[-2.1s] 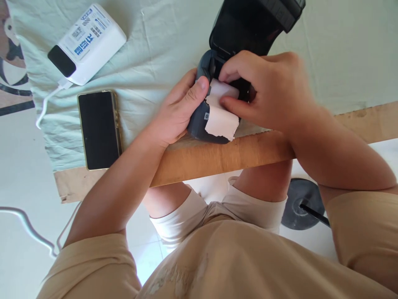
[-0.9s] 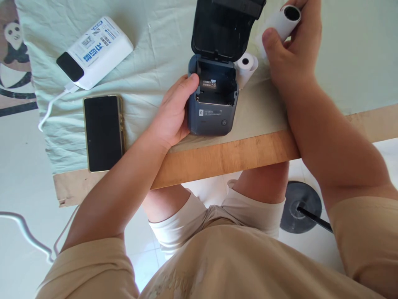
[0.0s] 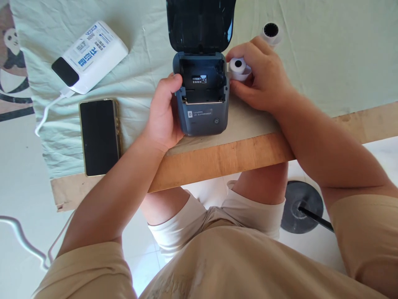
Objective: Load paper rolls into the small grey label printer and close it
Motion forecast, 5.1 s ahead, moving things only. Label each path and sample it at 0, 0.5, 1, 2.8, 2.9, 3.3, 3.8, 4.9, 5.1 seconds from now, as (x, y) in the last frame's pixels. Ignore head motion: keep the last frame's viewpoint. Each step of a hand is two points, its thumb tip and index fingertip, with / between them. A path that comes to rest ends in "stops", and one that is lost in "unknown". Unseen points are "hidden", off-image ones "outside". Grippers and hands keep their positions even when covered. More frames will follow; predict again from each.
small grey label printer: (202, 91) (202, 91) (202, 91) (205, 93) (205, 93) (205, 93) (216, 103) (211, 100) (212, 100)
paper roll with narrow core: (239, 70) (246, 65) (243, 77) (240, 66) (243, 61) (266, 28) (225, 91) (214, 99) (215, 100)
left hand: (188, 53)/(198, 76) (194, 70)/(194, 80) (189, 70)/(192, 81) (185, 72)/(196, 54) (184, 72)/(196, 60) (186, 60)/(196, 80) (208, 74)/(205, 94) (211, 106)/(194, 65) (211, 109)/(197, 66)
right hand: (231, 87)/(223, 66) (238, 78)/(241, 45) (235, 76)/(233, 65) (234, 88)/(237, 53) unknown

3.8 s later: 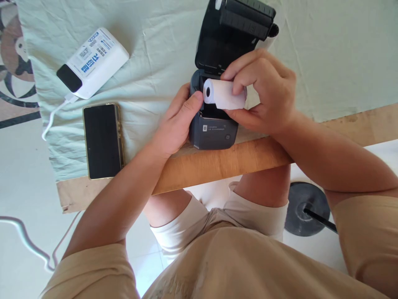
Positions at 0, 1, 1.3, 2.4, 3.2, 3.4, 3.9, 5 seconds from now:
small grey label printer: (215, 106) (210, 103) (211, 104) (212, 104) (212, 106) (212, 105) (213, 96) (213, 100)
paper roll with narrow core: (225, 94) (213, 102) (215, 103) hidden hidden hidden hidden hidden
left hand: (206, 78)/(204, 98) (211, 109)/(193, 68) (211, 113)/(196, 69) (208, 118)/(193, 68) (202, 99)/(196, 66) (194, 87)/(193, 63) (189, 78)/(202, 83) (192, 76)/(209, 78)
right hand: (220, 105)/(227, 97) (232, 94)/(227, 86) (243, 63)/(254, 15) (228, 102)/(210, 77) (222, 114)/(209, 75) (222, 115)/(209, 74) (227, 102)/(216, 66) (231, 121)/(220, 66)

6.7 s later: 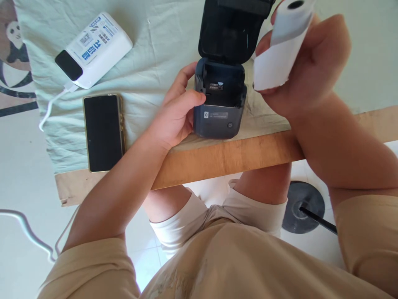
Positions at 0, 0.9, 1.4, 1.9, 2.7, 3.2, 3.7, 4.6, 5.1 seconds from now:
paper roll with wide black core: (278, 32) (278, 32) (274, 30) (284, 13) (280, 43) (287, 30) (248, 72) (227, 89) (228, 83)
paper roll with narrow core: (286, 40) (248, 60) stops
left hand: (207, 97)/(206, 68) (204, 92)/(200, 65) (207, 93)/(200, 64) (206, 92)/(200, 65) (208, 94)/(201, 66) (209, 92)/(202, 68) (209, 92)/(201, 64) (214, 96)/(208, 68) (216, 88)/(208, 65)
right hand: (277, 40)/(269, 41) (241, 85)/(241, 59) (264, 60)/(267, 11) (279, 38)/outside (268, 52)/(275, 17) (278, 38)/(290, 1) (235, 91)/(230, 66) (230, 96)/(228, 99) (227, 95)/(233, 90)

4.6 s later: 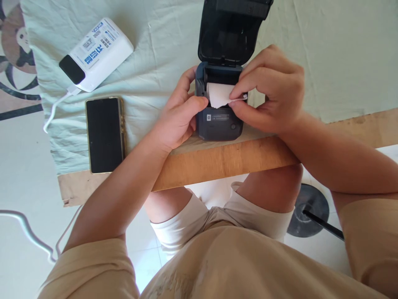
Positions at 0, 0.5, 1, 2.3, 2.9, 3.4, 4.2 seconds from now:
left hand: (213, 99)/(207, 71) (215, 91)/(207, 67) (217, 95)/(208, 71) (222, 118)/(207, 67) (220, 118)/(206, 72) (215, 91)/(213, 75) (224, 98)/(212, 67)
right hand: (229, 99)/(227, 101) (226, 97)/(232, 93) (230, 87)/(238, 78) (243, 72)/(248, 29) (237, 100)/(226, 87) (228, 116)/(221, 64) (231, 119)/(219, 58)

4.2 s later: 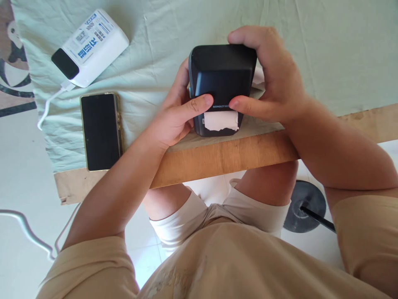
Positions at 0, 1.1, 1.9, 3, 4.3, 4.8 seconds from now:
small grey label printer: (221, 90) (219, 90) (223, 96) (225, 102) (221, 95) (221, 95)
paper roll with wide black core: hidden hidden (227, 90) (229, 100) (302, 4) (276, 25)
left hand: (221, 93)/(209, 60) (197, 87)/(200, 64) (214, 87)/(218, 73) (219, 90)/(224, 80) (213, 87)/(209, 81) (214, 87)/(211, 76)
right hand: (229, 114)/(216, 51) (227, 115)/(217, 54) (262, 47)/(267, 55) (230, 108)/(225, 96) (273, 33)/(288, 13) (289, 39)/(288, 12)

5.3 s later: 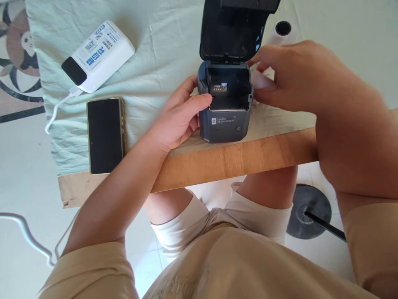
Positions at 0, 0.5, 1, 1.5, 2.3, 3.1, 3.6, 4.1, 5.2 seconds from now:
paper roll with narrow core: (262, 81) (261, 74) (280, 51) (256, 51) (227, 89) (226, 99) (225, 101) hidden hidden
left hand: (217, 90)/(213, 81) (219, 95)/(215, 85) (217, 91)/(214, 85) (217, 91)/(217, 83) (213, 94)/(215, 83) (225, 113)/(211, 66) (224, 114)/(210, 65) (223, 115)/(213, 69) (201, 77)/(204, 91)
right hand: (256, 93)/(243, 72) (251, 91)/(244, 74) (268, 76)/(271, 53) (234, 83)/(253, 56) (236, 90)/(235, 92) (252, 98)/(245, 87) (263, 83)/(248, 43) (261, 91)/(236, 67) (240, 94)/(225, 60)

